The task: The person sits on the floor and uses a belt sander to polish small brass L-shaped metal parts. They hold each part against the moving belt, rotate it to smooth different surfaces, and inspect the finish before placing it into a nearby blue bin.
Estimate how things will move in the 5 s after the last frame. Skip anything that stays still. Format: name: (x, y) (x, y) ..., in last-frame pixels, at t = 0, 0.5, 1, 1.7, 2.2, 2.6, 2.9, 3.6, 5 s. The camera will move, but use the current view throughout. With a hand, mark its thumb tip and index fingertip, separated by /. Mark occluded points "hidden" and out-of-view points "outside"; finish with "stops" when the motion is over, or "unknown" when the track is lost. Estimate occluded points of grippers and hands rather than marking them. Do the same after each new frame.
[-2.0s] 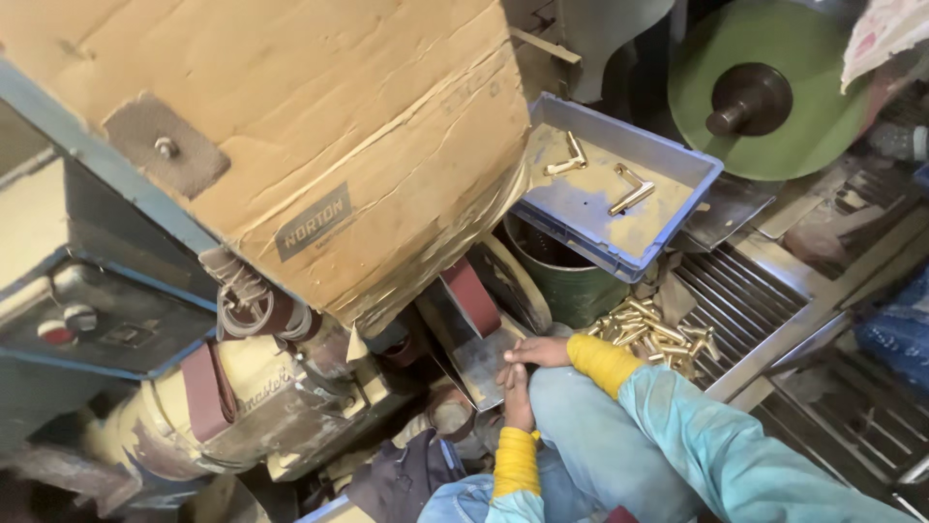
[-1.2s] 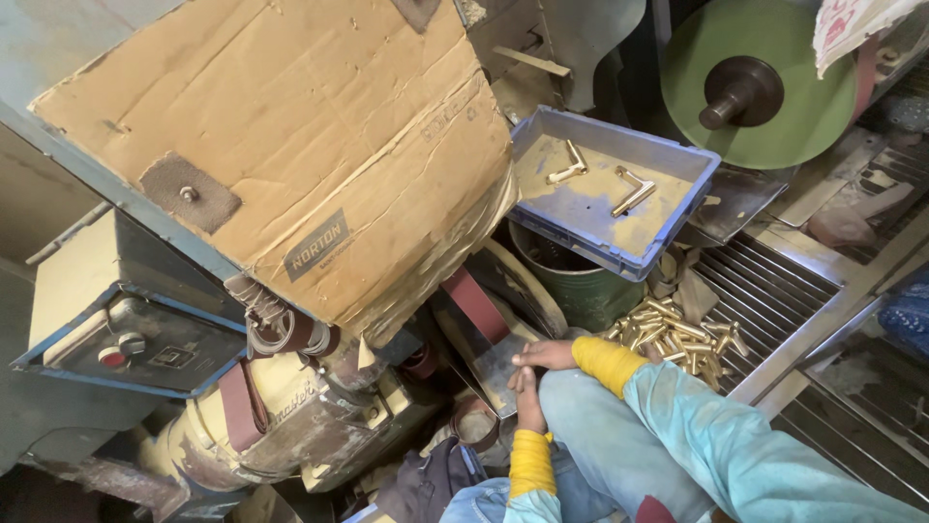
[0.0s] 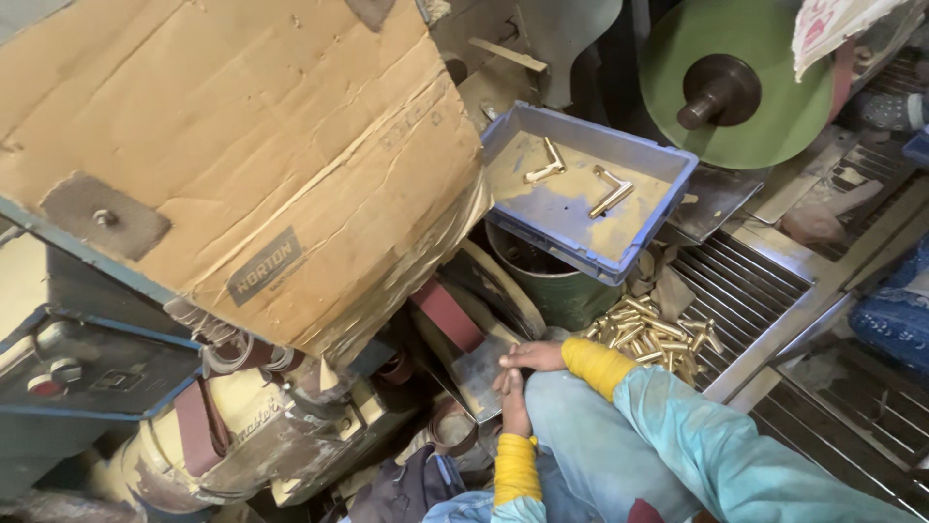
left hand: (511, 366)/(515, 345) (541, 351)/(538, 334) (552, 349)/(551, 330) (551, 352)/(558, 331) (549, 354)/(554, 332) stops
right hand: (499, 366)/(497, 390) (526, 345)/(526, 365) (544, 341)/(540, 364) (558, 347)/(543, 371) (550, 350)/(539, 376) (543, 351)/(536, 372) stops

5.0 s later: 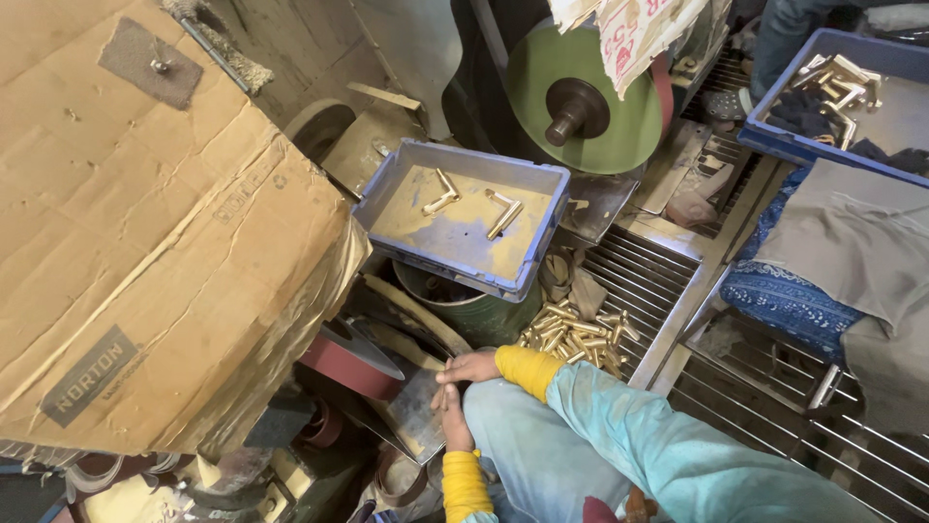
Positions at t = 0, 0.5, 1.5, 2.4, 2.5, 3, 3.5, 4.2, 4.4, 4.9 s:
brass L-shaped part: (508, 214) (508, 214) (486, 197) (466, 349) (457, 389) (441, 456) (428, 458) (444, 448) (443, 449) (450, 448)
left hand: (447, 382)/(449, 361) (447, 381)/(449, 360) (475, 410)/(462, 390) (447, 420)/(448, 398) (440, 436)/(442, 408) (423, 473)/(433, 446) (415, 474)/(413, 446) (448, 470)/(435, 457) (446, 470)/(433, 457) (459, 471)/(434, 464)
right hand: (439, 380)/(439, 404) (435, 380)/(435, 401) (474, 222)/(469, 223) (487, 317)/(477, 311) (478, 356)/(465, 351) (452, 444)/(436, 427) (458, 455)/(436, 441) (445, 422)/(438, 381) (446, 426)/(439, 380) (452, 453)/(436, 392)

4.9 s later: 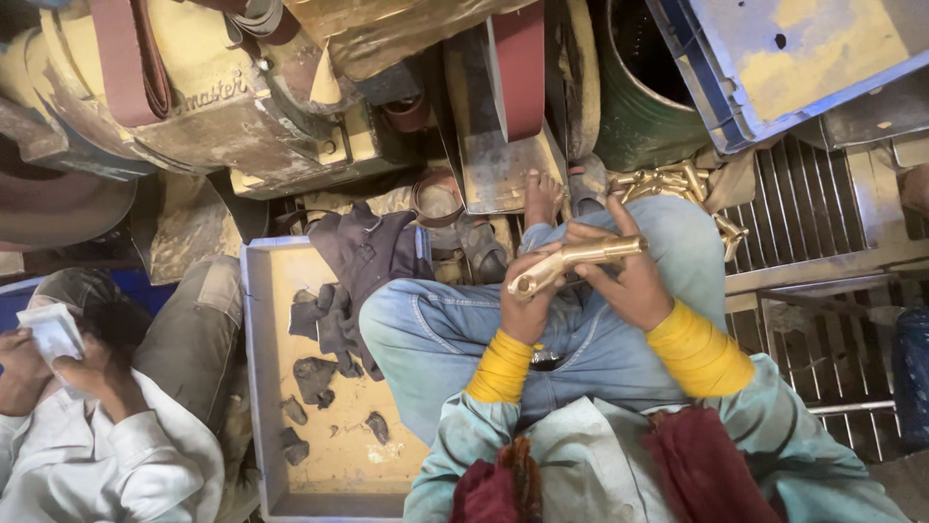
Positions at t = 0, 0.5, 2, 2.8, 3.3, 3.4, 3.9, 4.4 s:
left hand: (563, 282)/(545, 258) (557, 280)/(546, 255) (559, 285)/(540, 263) (572, 297)/(557, 277) (576, 292)/(551, 276) (571, 290)/(548, 273) (540, 277)/(528, 258) (539, 273)/(533, 249)
right hand: (581, 269)/(610, 200) (575, 272)/(568, 240) (579, 268)/(569, 238) (580, 270)/(586, 221) (583, 266)/(589, 219) (582, 264)/(585, 225) stops

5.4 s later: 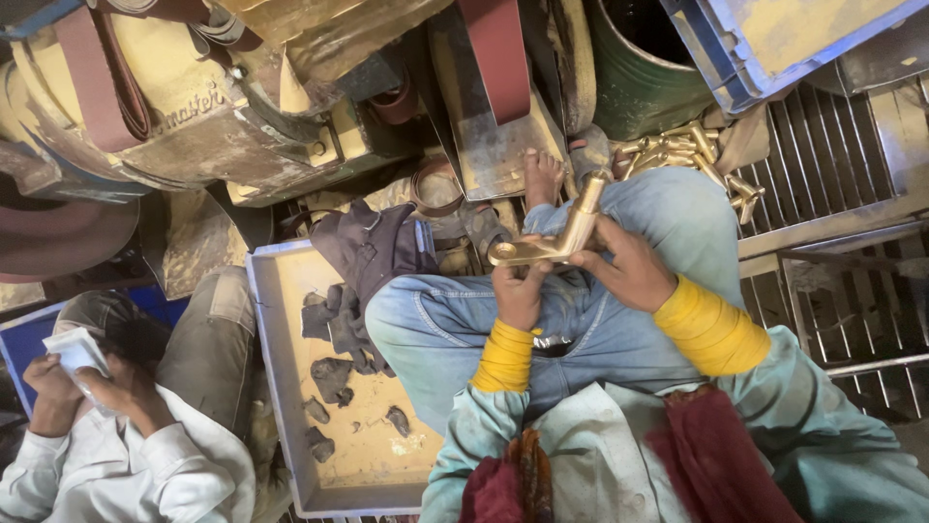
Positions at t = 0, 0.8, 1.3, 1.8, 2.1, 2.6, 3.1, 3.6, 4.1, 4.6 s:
brass L-shaped part: (563, 240) (561, 243) (560, 243) (564, 241) (569, 243) (568, 249) (564, 249) (563, 251) (561, 252) (546, 258)
left hand: (548, 262)/(538, 239) (554, 261)/(539, 223) (553, 261)/(540, 223) (555, 262)/(542, 226) (554, 264)/(542, 241) (544, 263)/(541, 250) (531, 263)/(538, 250) (528, 264)/(539, 253) (546, 269)/(544, 260) (537, 266)/(535, 256)
right hand: (575, 256)/(575, 218) (583, 251)/(571, 223) (581, 252)/(573, 219) (580, 251)/(573, 217) (578, 256)/(572, 213) (578, 258)/(566, 240) (585, 247)/(568, 228) (585, 248)/(569, 228) (589, 241)/(570, 221) (575, 264)/(560, 223)

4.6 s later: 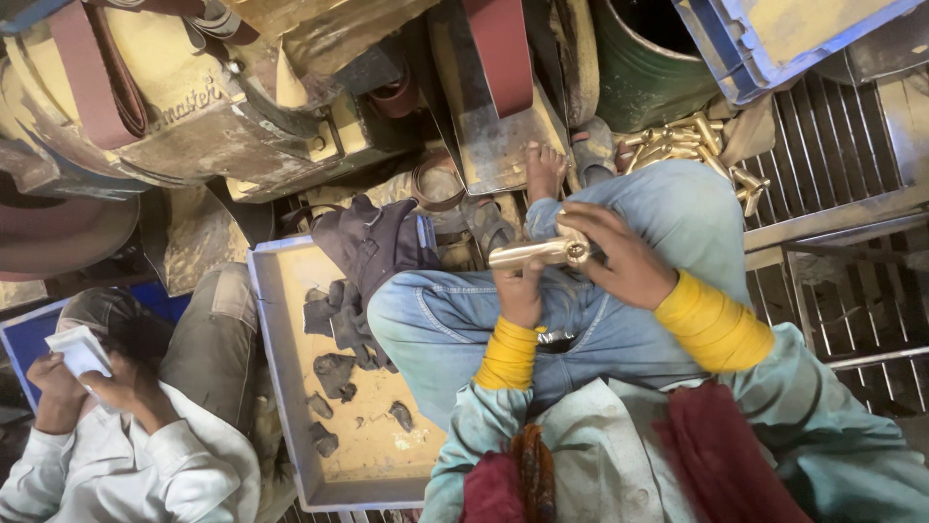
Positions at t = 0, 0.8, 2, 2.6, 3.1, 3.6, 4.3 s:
brass L-shaped part: (549, 253) (556, 246) (557, 248) (557, 254) (555, 255) (550, 257) (536, 284)
left hand: (539, 261)/(537, 250) (544, 268)/(550, 247) (544, 259)/(542, 246) (558, 263)/(550, 248) (519, 261)/(544, 245) (503, 263)/(537, 243) (497, 252)/(536, 247)
right hand: (578, 259)/(563, 218) (580, 256)/(567, 230) (583, 255)/(570, 230) (585, 258)/(571, 240) (582, 259)/(569, 240) (577, 269)/(566, 246) (564, 301)/(561, 272)

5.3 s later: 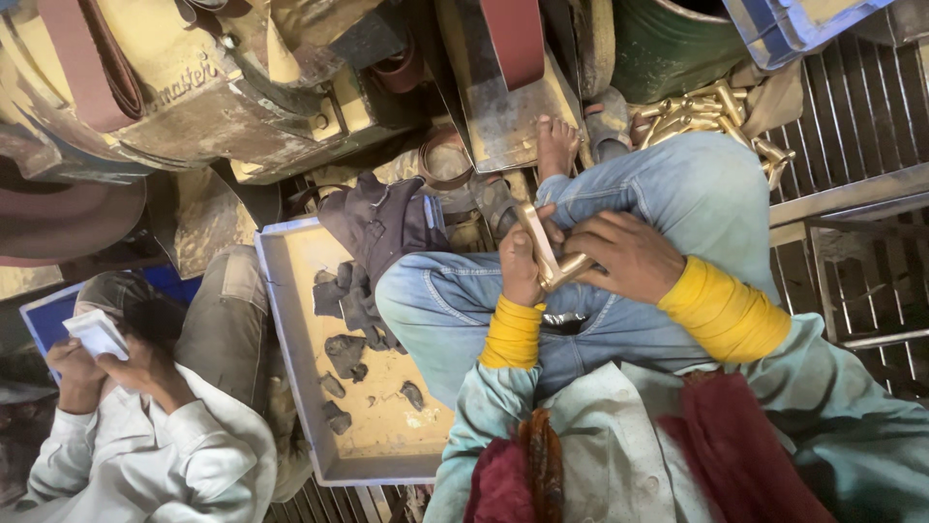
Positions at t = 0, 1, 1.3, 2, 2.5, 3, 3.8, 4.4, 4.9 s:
brass L-shaped part: (549, 261) (544, 240) (546, 237) (556, 231) (557, 228) (557, 225) (557, 220) (558, 219) (568, 218)
left hand: (518, 235)/(550, 209) (509, 235)/(526, 205) (518, 244)/(523, 219) (533, 253)/(531, 222) (541, 250)/(532, 223) (545, 251)/(529, 223) (543, 235)/(530, 210) (538, 235)/(533, 213) (537, 227)/(529, 213)
right hand: (574, 280)/(571, 250) (580, 268)/(565, 230) (580, 254)/(565, 221) (593, 240)/(573, 197) (590, 232)/(578, 196) (594, 230)/(582, 196) (590, 228)/(578, 194) (590, 231)/(584, 190) (594, 228)/(589, 178)

